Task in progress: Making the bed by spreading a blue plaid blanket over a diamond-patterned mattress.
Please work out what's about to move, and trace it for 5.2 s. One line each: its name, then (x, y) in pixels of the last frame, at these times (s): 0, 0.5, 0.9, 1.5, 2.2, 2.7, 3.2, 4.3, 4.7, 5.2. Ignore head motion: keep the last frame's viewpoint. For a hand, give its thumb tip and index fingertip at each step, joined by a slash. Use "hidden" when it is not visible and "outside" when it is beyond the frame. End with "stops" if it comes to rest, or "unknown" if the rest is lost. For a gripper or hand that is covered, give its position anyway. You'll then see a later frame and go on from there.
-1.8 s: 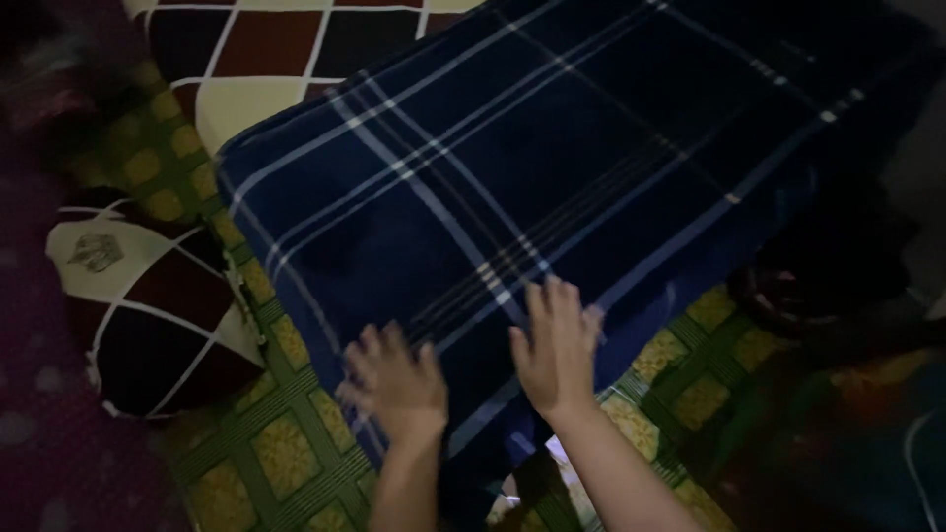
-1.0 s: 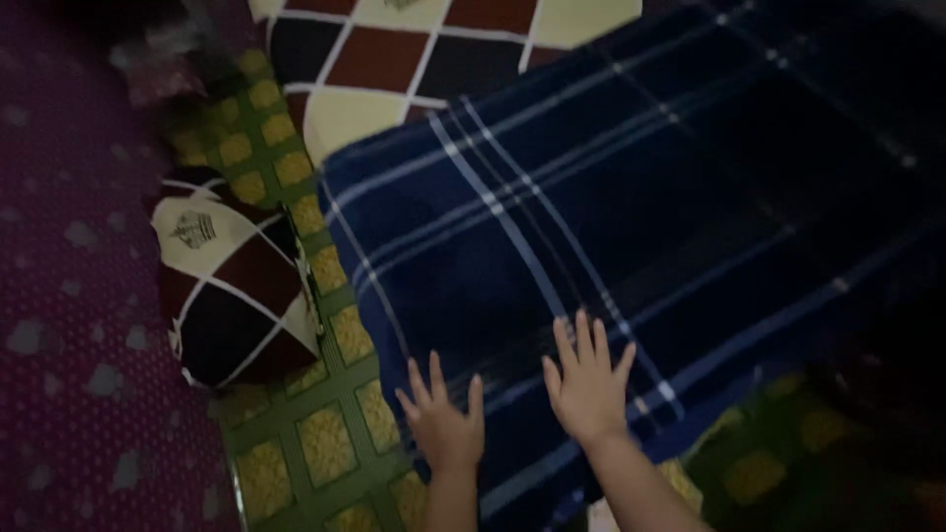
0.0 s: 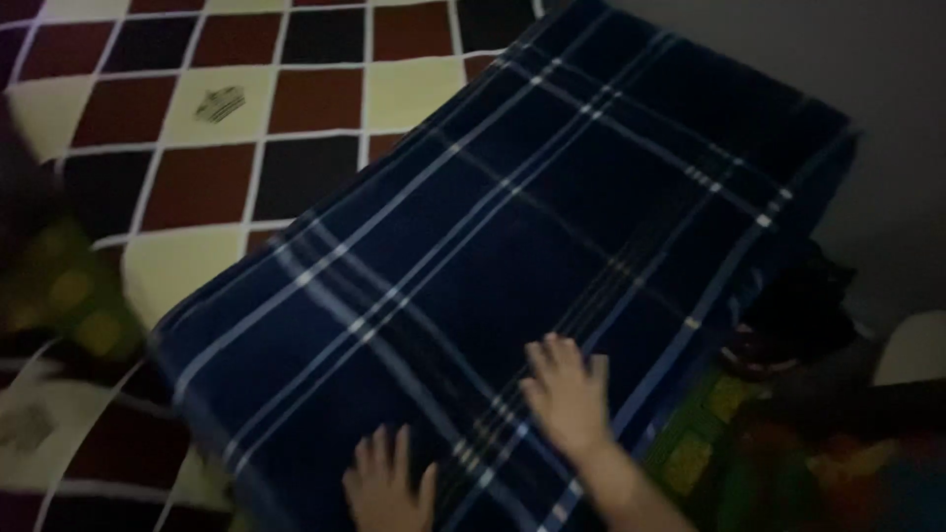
blue plaid blanket: (495, 266) (510, 240) (536, 222) (572, 197) (606, 165) (595, 167) (592, 157) (533, 206) stops
left hand: (431, 464)/(402, 431) (598, 450)/(591, 402) (596, 392)/(596, 362) (711, 323)/(711, 272) (798, 260)/(784, 217) (780, 279)/(775, 231) (743, 214)/(745, 177) (659, 172)/(647, 108) outside (730, 144)/(654, 0)
right hand: (525, 381)/(534, 343) (632, 319)/(656, 293) (657, 317)/(687, 298) (762, 256)/(795, 249) (834, 159)/(821, 169) (844, 138)/(844, 142) (796, 123)/(817, 117) (691, 189)/(729, 136) (741, 46)/outside (783, 182)/(887, 20)

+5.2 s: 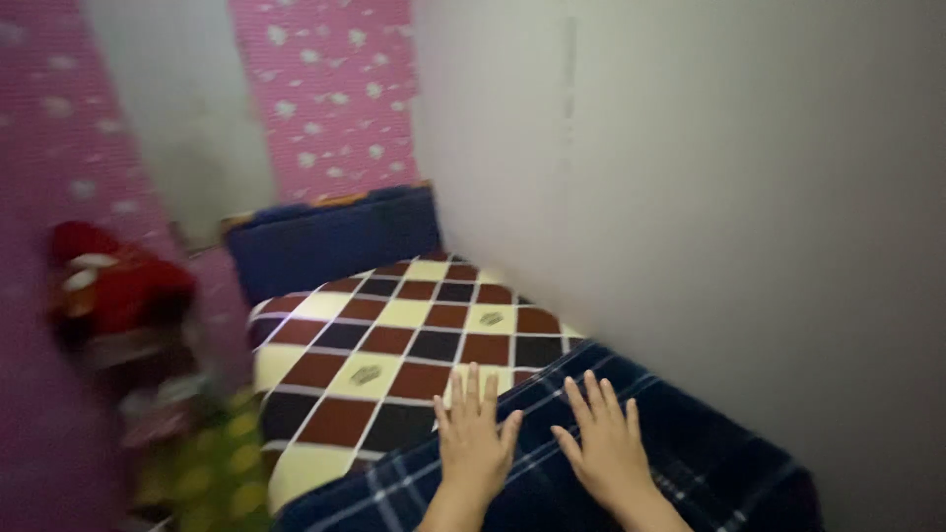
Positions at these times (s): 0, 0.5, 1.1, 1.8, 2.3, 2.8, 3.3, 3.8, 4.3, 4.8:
left hand: (519, 415)/(490, 376) outside/(421, 524) outside outside outside outside outside (81, 447)/(51, 415) (108, 394)/(92, 372) (123, 345)/(101, 323)
right hand: (556, 433)/(572, 383) outside/(558, 487) outside outside outside outside/(111, 488) (98, 527)/(119, 454) (127, 438)/(140, 383) (158, 392)/(169, 349) (166, 345)/(174, 306)

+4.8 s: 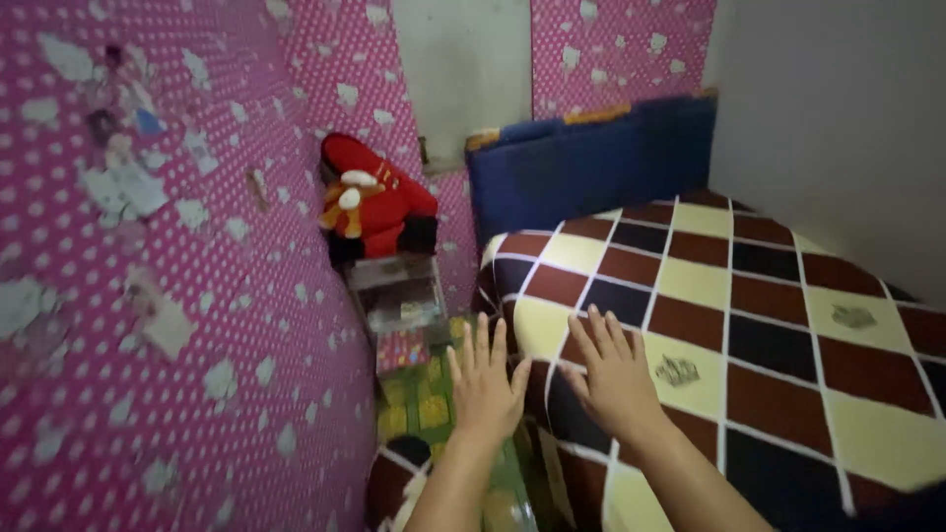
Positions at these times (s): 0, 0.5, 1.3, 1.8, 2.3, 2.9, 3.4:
left hand: (526, 362)/(497, 323) (506, 321)/(483, 289) (499, 239)/(480, 214) (482, 222)/(465, 201) (461, 192)/(448, 177) (469, 189)/(458, 174) (485, 187)/(476, 178)
right hand: (565, 370)/(577, 318) (541, 323)/(553, 281) (515, 235)/(522, 202) (504, 223)/(510, 192) (482, 198)/(487, 174) (481, 186)/(487, 165) (493, 192)/(497, 175)

